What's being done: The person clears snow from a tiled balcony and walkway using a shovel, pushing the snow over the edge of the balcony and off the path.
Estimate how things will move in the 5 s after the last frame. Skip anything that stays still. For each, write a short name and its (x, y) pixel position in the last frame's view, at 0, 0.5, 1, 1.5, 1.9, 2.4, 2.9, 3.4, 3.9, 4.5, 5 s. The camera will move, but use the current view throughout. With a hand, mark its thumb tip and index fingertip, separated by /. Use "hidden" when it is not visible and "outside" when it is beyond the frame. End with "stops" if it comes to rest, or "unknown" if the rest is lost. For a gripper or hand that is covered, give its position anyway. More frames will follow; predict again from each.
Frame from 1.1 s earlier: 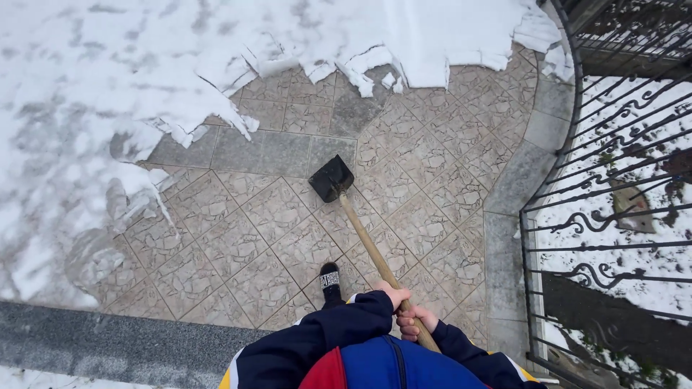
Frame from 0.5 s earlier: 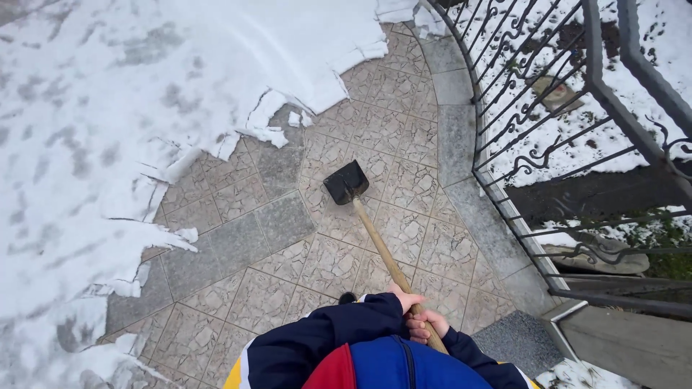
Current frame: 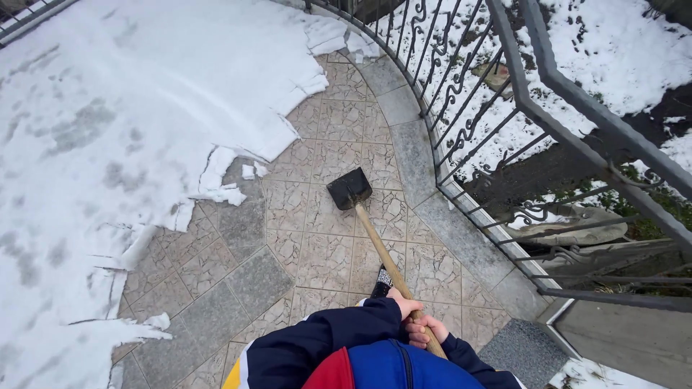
black shovel with wooden handle: (382, 250) (416, 183) (411, 125) (403, 86) (407, 53) (407, 37) (400, 21) (389, 18) (374, 9) (380, 9) (371, 6)
clump of snow: (357, 43) (357, 43) (357, 43) (357, 43) (357, 43) (357, 43) outside outside outside outside outside
left hand: (423, 305)/(406, 300) (454, 225)/(439, 227) (440, 159)/(425, 163) (421, 115)/(408, 114) (424, 75)/(412, 78) (425, 53)/(417, 59) (421, 37)/(409, 48) (410, 40)/(399, 50) (392, 28)/(383, 40) (407, 26)/(401, 39) (394, 25)/(387, 38)
right hand: (415, 320)/(416, 324) (444, 247)/(442, 247) (430, 180)/(431, 183) (417, 129)/(415, 131) (421, 89)/(423, 91) (422, 69)/(420, 70) (415, 51)/(415, 52) (404, 44)/(405, 46) (387, 28)/(386, 33) (408, 31)/(397, 40) (392, 22)/(394, 24)

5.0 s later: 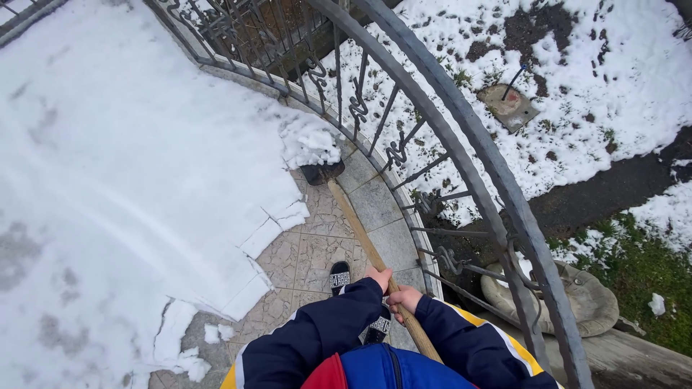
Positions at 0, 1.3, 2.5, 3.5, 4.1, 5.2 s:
black shovel with wooden handle: (361, 233) (334, 210) (292, 343) outside outside outside
clump of snow: (309, 144) (284, 121) (187, 332) outside outside outside
left hand: (392, 269)/(381, 273) (363, 237)/(359, 241) (355, 329)/(359, 340) outside outside outside
right hand: (388, 303)/(391, 299) (362, 281)/(367, 282) (379, 387)/(378, 376) outside outside outside

